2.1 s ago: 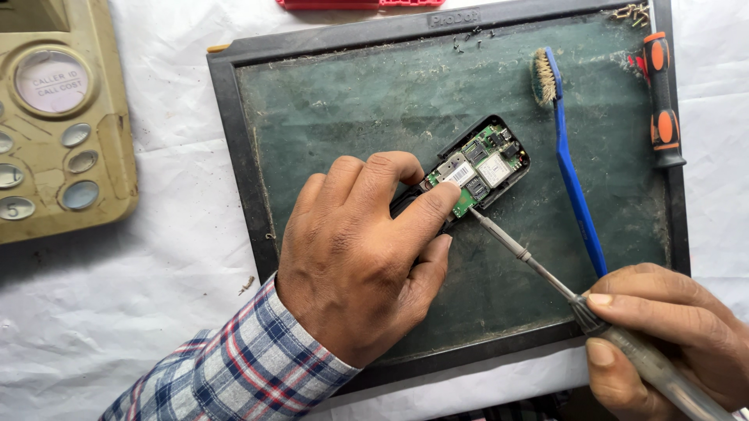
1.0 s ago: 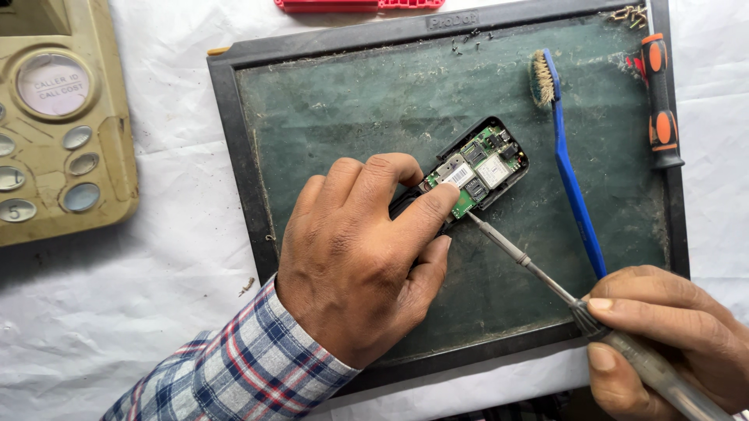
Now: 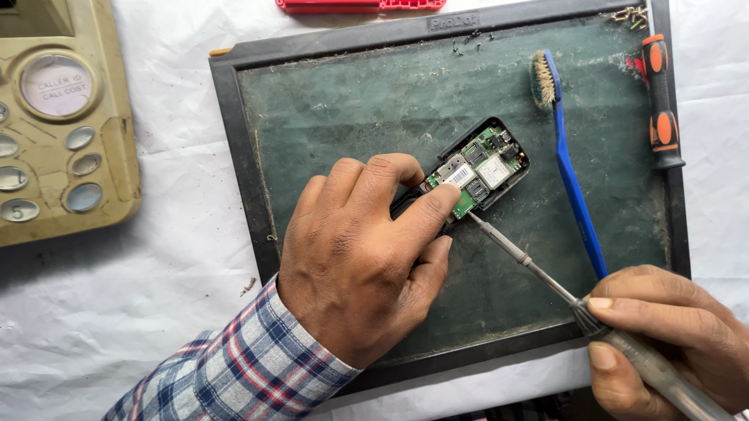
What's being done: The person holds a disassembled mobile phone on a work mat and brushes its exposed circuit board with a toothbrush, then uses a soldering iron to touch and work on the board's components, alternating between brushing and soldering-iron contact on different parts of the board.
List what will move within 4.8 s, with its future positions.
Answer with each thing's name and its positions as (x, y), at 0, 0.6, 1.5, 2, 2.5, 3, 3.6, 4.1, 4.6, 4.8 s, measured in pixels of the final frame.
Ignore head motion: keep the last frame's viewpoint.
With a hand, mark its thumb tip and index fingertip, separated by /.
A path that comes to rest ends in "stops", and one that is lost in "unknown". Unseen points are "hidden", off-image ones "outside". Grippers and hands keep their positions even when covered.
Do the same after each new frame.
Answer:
disassembled black mobile phone: (463, 180) (464, 181) (464, 180) (464, 181) (460, 185) (454, 196) (451, 202) (453, 225) (433, 225) (430, 222)
gray soldering iron: (603, 331) (605, 331) (607, 326) (612, 328) (625, 319) (643, 309) (658, 301) (666, 295) (648, 295) (644, 291)
left hand: (438, 248)/(452, 191) (438, 249)/(451, 191) (438, 250)/(452, 192) (438, 251)/(454, 186) (436, 250)/(432, 173) (410, 249)/(422, 174) (425, 253)/(421, 150) (431, 256)/(448, 150) (401, 252)/(431, 124) (406, 251)/(438, 123)
right hand: (591, 336)/(608, 294) (596, 337)/(611, 295) (597, 335)/(614, 292) (609, 334)/(636, 291) (622, 330)/(660, 287) (656, 325)/(688, 286) (647, 311)/(688, 285) (654, 307)/(680, 284) (666, 315)/(684, 273) (649, 302)/(685, 267)

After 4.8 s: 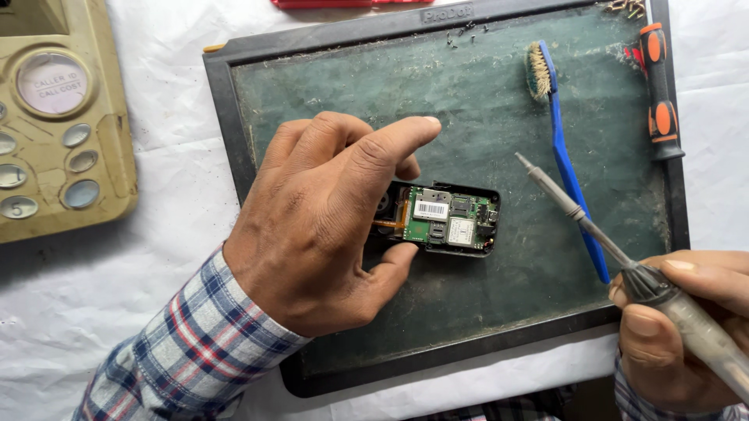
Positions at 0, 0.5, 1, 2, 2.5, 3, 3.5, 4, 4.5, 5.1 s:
gray soldering iron: (647, 285) (645, 285) (642, 289) (631, 314) (631, 313) (625, 311) (626, 308) (633, 313) (634, 326) (634, 327)
left hand: (405, 246)/(433, 116) (424, 259)/(457, 131) (433, 267)/(465, 133) (438, 265)/(464, 135) (437, 266)/(464, 137) (435, 267)/(463, 137) (436, 267)/(465, 136) (434, 275)/(473, 147) (435, 272)/(471, 140) (434, 273)/(469, 141)
right hand: (652, 296)/(689, 261) (647, 306)/(676, 265) (651, 307)/(677, 270) (656, 331)/(667, 285) (654, 326)/(665, 284) (645, 330)/(658, 285) (643, 328)/(661, 283) (655, 326)/(667, 289) (654, 340)/(667, 298) (656, 344)/(669, 300)

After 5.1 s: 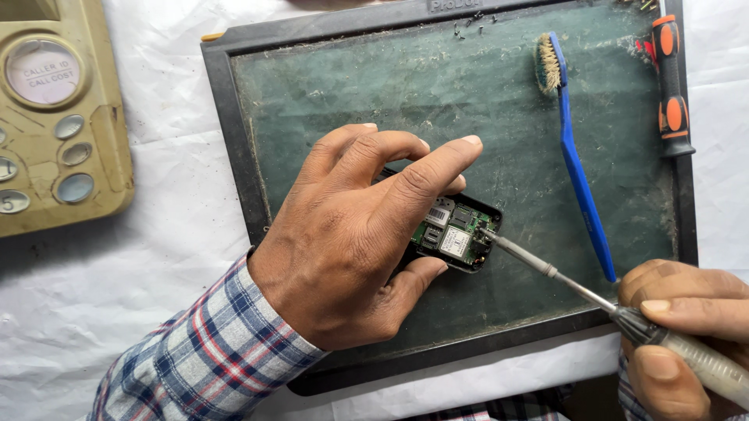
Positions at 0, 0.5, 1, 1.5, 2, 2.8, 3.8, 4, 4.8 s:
gray soldering iron: (634, 325) (649, 309) (639, 321) (636, 325) (631, 326) (654, 294) (674, 96) (679, 85) (665, 98)
left hand: (436, 270)/(475, 137) (422, 261)/(469, 130) (441, 269)/(458, 129) (443, 268)/(460, 133) (441, 269)/(459, 131) (438, 267)/(460, 135) (435, 262)/(452, 137) stops
right hand: (657, 342)/(671, 298) (685, 339)/(694, 286) (672, 339)/(679, 295) (666, 344)/(674, 304) (654, 341)/(667, 301) (685, 327)/(692, 285) outside/(689, 129) outside/(681, 106) outside/(666, 133)

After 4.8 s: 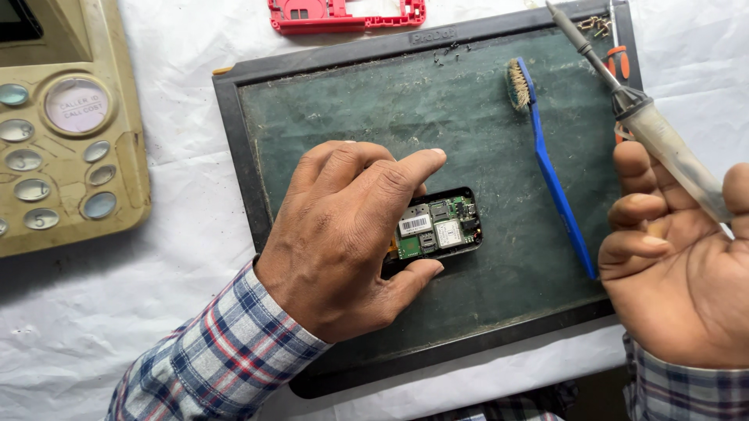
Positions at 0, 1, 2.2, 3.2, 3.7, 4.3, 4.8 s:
gray soldering iron: (637, 111) (611, 121) (597, 123) (599, 116) stops
blue toothbrush: (547, 168) (547, 168) (547, 168) (545, 167) (598, 199) (541, 248) (510, 246)
right hand: (739, 165)/(640, 143) (697, 168)/(610, 161) (629, 202)/(659, 191) (555, 229)/(577, 197) (614, 245)/(624, 205) (590, 265)/(612, 243) (550, 258)/(568, 238)

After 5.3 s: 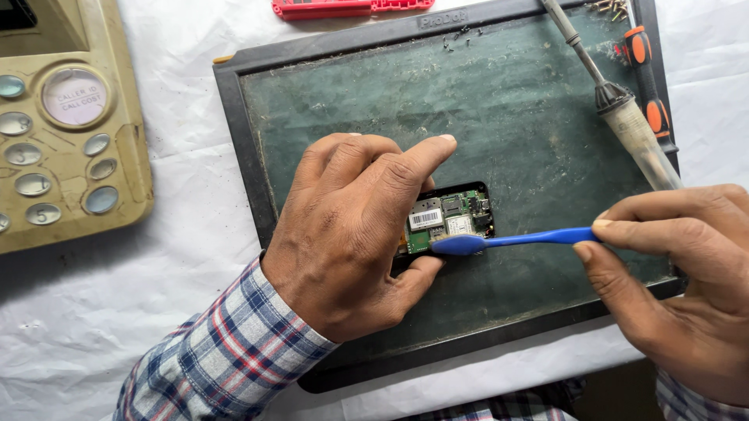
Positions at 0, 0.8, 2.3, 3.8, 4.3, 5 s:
disassembled black mobile phone: (427, 226) (427, 223) (428, 224) (450, 220) (448, 215) (438, 212)
blue toothbrush: (542, 237) (520, 221) (543, 222) (566, 203) (568, 203) (540, 233)
left hand: (437, 263)/(450, 136) (433, 261)/(452, 138) (436, 261)/(451, 142) (442, 266)/(435, 225) (438, 255)/(427, 223) (443, 254)/(449, 169)
right hand: (584, 250)/(606, 227) (559, 231)/(581, 217) (586, 238)/(612, 220) (600, 225)/(641, 211) (601, 223)/(642, 209) (589, 249)/(610, 223)

